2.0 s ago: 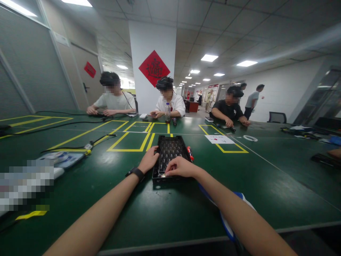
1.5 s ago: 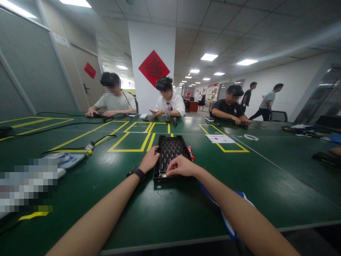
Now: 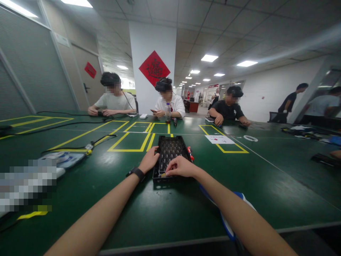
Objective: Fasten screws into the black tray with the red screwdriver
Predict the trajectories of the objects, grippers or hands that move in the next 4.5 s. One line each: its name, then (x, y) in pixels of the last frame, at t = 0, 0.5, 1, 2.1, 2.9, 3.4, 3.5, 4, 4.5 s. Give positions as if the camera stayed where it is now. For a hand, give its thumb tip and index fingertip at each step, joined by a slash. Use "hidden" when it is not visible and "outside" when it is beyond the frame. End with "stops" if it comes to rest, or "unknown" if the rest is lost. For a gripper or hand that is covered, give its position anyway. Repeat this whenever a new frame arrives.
right hand: (167, 176)/(166, 174) (168, 177)/(167, 174) (167, 176)/(167, 174) (167, 176)/(166, 174) (167, 176)/(167, 174) (168, 175)/(168, 173) (170, 165)/(170, 165) (176, 162)/(177, 162) (175, 165)/(177, 165)

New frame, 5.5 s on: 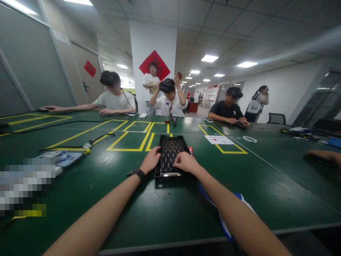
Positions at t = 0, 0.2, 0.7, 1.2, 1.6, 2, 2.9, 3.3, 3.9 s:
red and black screwdriver: (192, 152) (192, 152) (192, 152) (192, 152) (192, 152) (192, 152) (192, 152) (192, 152) (202, 160)
right hand: (174, 165)/(176, 166) (174, 160)/(175, 162) (163, 168)/(163, 166) (164, 170)/(164, 170) (165, 171)/(164, 171) (164, 171)/(163, 170) (166, 163)/(165, 164) (193, 152)/(193, 152) (192, 159)/(196, 162)

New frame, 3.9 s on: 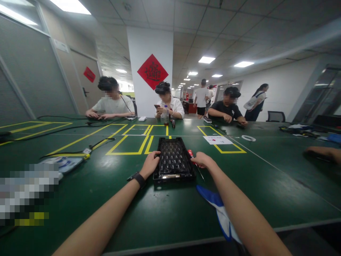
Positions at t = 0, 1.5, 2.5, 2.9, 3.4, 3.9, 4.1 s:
red and black screwdriver: (194, 161) (173, 124) (167, 135) (174, 131) (171, 135) (169, 140) (172, 141)
left hand: (157, 159)/(161, 153) (157, 156)/(160, 153) (169, 156)/(169, 159) (172, 164)/(170, 163) (171, 162)/(168, 162) stops
right hand: (191, 160)/(195, 163) (178, 145)/(176, 148) (176, 148)/(175, 147) (176, 148)/(176, 147) (177, 149)/(174, 147) (178, 148)/(175, 146) (180, 147)/(177, 146)

